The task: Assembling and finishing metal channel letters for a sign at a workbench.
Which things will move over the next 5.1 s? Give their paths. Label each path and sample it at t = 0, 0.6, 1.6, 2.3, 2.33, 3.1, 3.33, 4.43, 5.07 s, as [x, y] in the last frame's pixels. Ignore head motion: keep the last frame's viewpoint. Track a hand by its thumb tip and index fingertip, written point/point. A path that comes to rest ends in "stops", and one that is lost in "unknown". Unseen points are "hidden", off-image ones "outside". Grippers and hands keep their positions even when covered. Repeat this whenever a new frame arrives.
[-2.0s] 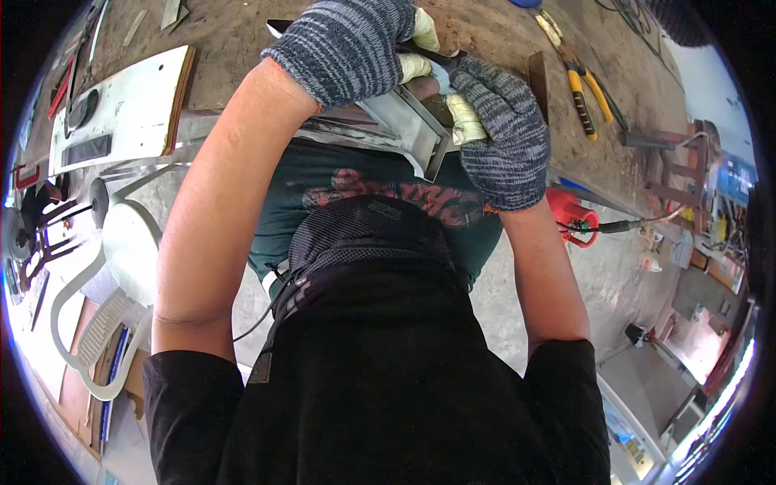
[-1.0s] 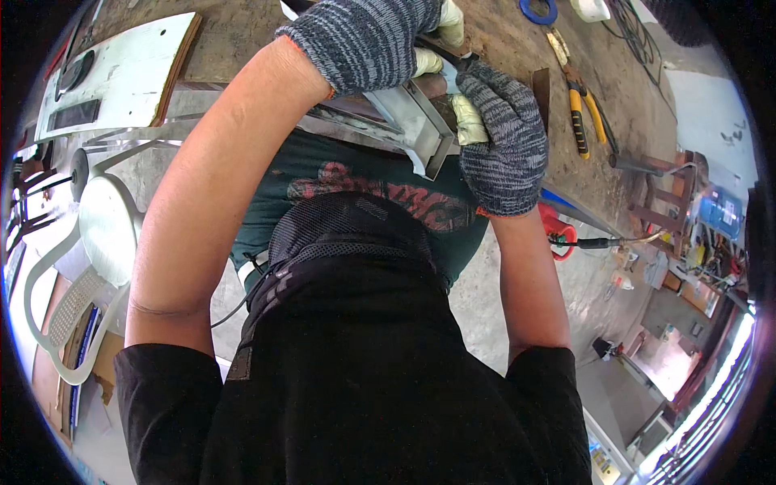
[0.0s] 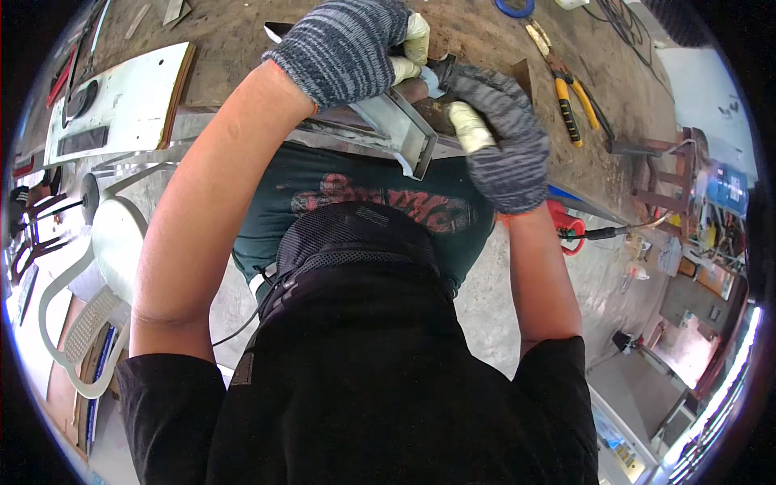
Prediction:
metal channel letter: [382, 112] [375, 118] [382, 131] [364, 112] [365, 112] [370, 115] [379, 118] [390, 120] [386, 130]
thin applicator stick: hidden outside outside [574, 49] [579, 54] [538, 26] [509, 24] outside hidden
left hand: [413, 66]/[413, 56] [392, 76]/[393, 72] [389, 91]/[393, 86] [390, 74]/[390, 65] [391, 72]/[391, 63] [392, 74]/[392, 65] [398, 79]/[400, 70] [404, 80]/[404, 81] [399, 89]/[398, 83]
right hand: [458, 105]/[457, 79] [564, 14]/[559, 15] outside [612, 51]/[595, 42] [606, 57]/[591, 47] [533, 64]/[523, 45] [526, 74]/[517, 53] [573, 1]/outside outside

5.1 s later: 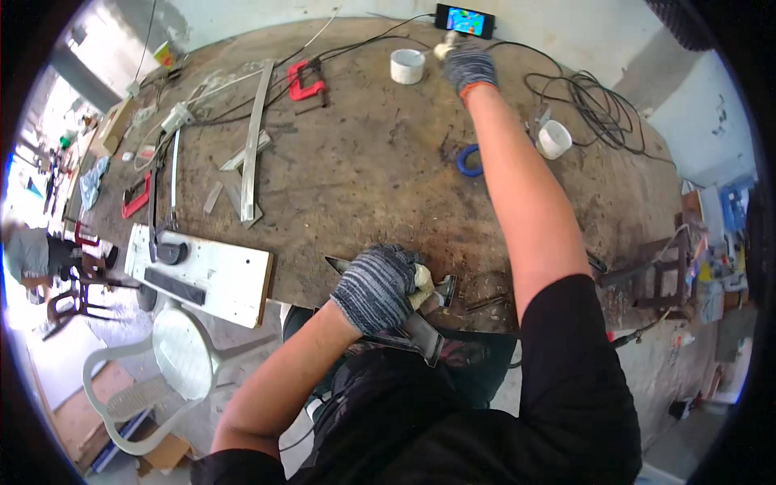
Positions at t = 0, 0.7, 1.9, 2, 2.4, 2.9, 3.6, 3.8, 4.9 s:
thin applicator stick: [427, 50] [440, 62] [440, 62] hidden hidden hidden hidden hidden hidden
left hand: [420, 294]/[419, 289] [419, 295]/[418, 292] [421, 290]/[420, 289] [421, 290]/[418, 291] [420, 281]/[418, 277] stops
right hand: [439, 51]/[441, 51] [569, 138]/[569, 136] [571, 125]/[575, 137] [567, 132]/[569, 136] [468, 282]/[463, 266] [470, 283]/[466, 262] [472, 284]/[469, 261] [465, 281]/[459, 259] [469, 292]/[453, 274]

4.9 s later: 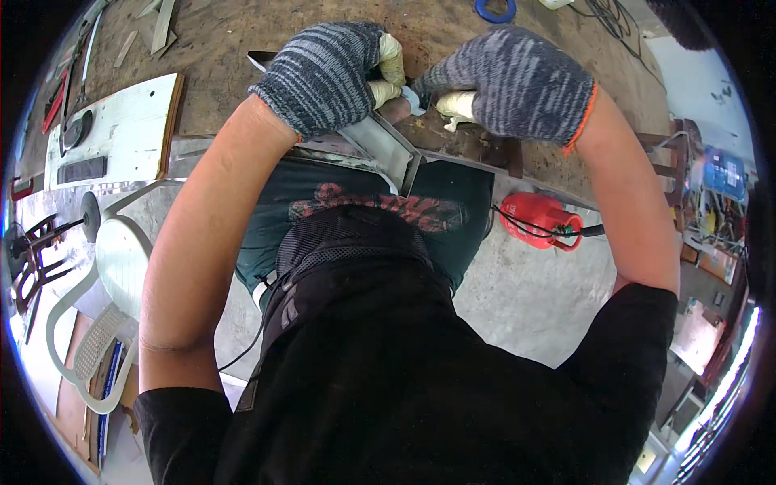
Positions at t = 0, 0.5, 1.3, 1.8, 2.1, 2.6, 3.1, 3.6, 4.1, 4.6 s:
metal channel letter: [370, 136] [366, 135] [345, 148] [351, 148] [349, 149] [353, 148] [348, 153] [333, 147] [328, 145] [338, 148]
long bent soldering iron with dark handle: hidden hidden [633, 143] [633, 143] [633, 143] [633, 143] [633, 143] [616, 141] [603, 139] [626, 110]
rusty angle iron bar: [515, 155] [515, 155] [506, 113] [518, 108] [519, 108] [523, 104] [517, 121] stops
left hand: [389, 92]/[383, 78] [384, 91]/[381, 83] [353, 101]/[362, 92] [360, 100]/[365, 93] [370, 98]/[367, 93] [372, 98]/[371, 88] [354, 103]/[358, 95] [344, 108]/[344, 101] [340, 101]/[338, 93] [355, 104]/[356, 98]
right hand: [454, 106]/[430, 83] [495, 108]/[493, 68] [495, 150]/[516, 128] [504, 140]/[524, 125] [511, 135]/[529, 124] [516, 134]/[533, 123] [511, 155]/[530, 130] [598, 136]/[607, 138] [611, 120]/[604, 133] [618, 91]/[610, 93]

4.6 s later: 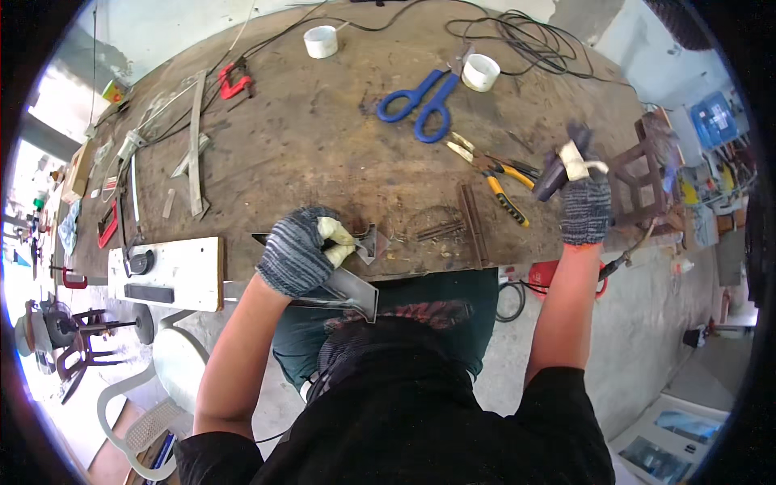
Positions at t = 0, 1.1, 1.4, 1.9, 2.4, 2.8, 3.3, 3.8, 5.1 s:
long bent soldering iron with dark handle: [570, 158] [463, 123] [520, 197] [479, 214] [519, 184] [478, 215] [439, 224] [452, 233] [442, 260]
right hand: [557, 143]/[555, 147] [497, 166]/[489, 133] [561, 330]/[548, 310] [544, 355]/[546, 308] [575, 333]/[580, 297] [574, 368]/[589, 306] [505, 338]/[515, 282] [480, 342]/[490, 292] [496, 423]/[497, 366]

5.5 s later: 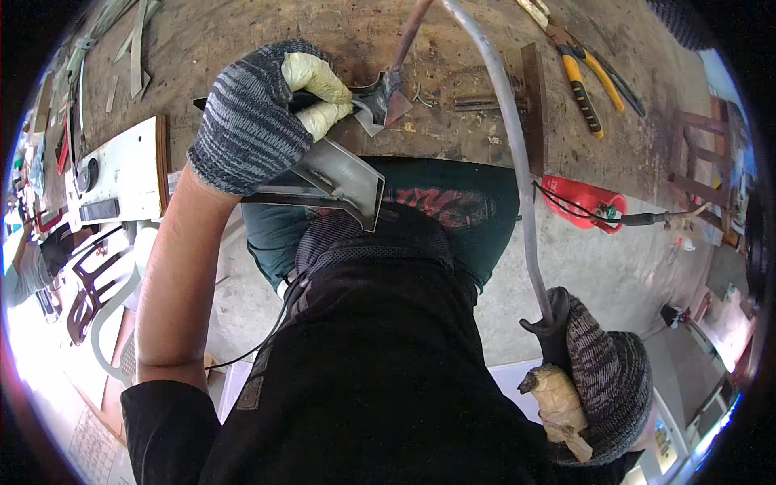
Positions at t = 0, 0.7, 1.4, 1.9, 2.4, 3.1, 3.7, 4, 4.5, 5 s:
metal channel letter: [327, 164] [325, 165] [324, 164] [324, 164] [321, 164] [324, 163] [333, 161] [338, 157] [342, 143] [327, 143]
long bent soldering iron with dark handle: [515, 139] [493, 147] [515, 143] [482, 146] [488, 144] [502, 139] [510, 149] [694, 149] [731, 193] [692, 131]
left hand: [333, 108]/[334, 94] [334, 112]/[328, 100] [335, 111]/[330, 97] [334, 112]/[326, 100] [327, 116]/[325, 103] [334, 115]/[327, 102] [343, 105]/[339, 94] [348, 102]/[342, 93] [354, 86]/[343, 78] [333, 94]/[328, 88]
right hand: [517, 393]/[533, 317] [533, 389]/[547, 311] [530, 385]/[542, 305] [537, 374]/[545, 289] [545, 365]/[548, 281] [548, 343]/[547, 275] [539, 356]/[543, 299] [625, 345]/[637, 287] [684, 225]/[685, 191] [658, 93]/[658, 97]

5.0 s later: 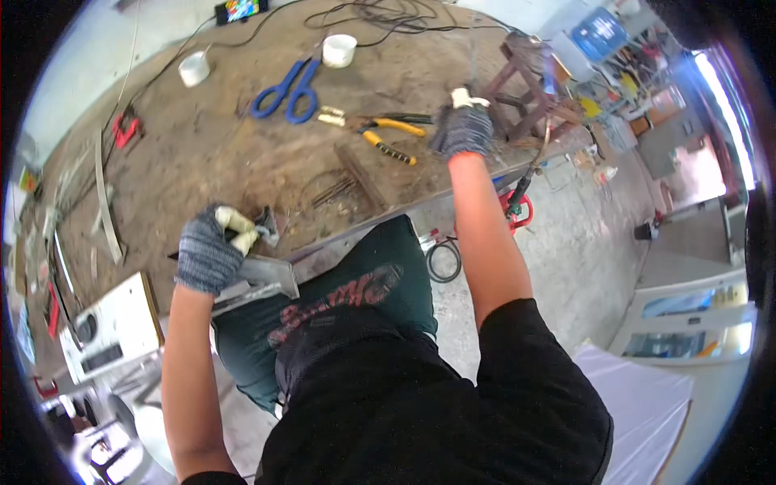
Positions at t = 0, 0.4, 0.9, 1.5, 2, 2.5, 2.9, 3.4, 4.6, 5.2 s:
metal channel letter: [257, 269] [251, 272] [251, 273] [253, 275] [262, 262] [251, 257] [246, 258] [245, 262] [159, 184] [176, 198]
long bent soldering iron with dark handle: [467, 97] [454, 101] [451, 88] [458, 87] stops
left hand: [248, 236]/[243, 233] [247, 241]/[241, 236] [244, 242]/[242, 235] [251, 236]/[244, 233] [255, 228]/[253, 223] [240, 213]/[233, 187] [185, 298]/[157, 279] [220, 307]/[203, 280] [131, 284]/[143, 254] [167, 291]/[146, 263]
right hand: [450, 97]/[455, 98] [460, 84]/[453, 88] [459, 73]/[453, 79] [455, 98]/[469, 99] [311, 244]/[296, 208] [300, 248]/[273, 228] [300, 249]/[273, 227] [299, 238]/[278, 212] [338, 195]/[315, 174] [335, 193]/[314, 173]

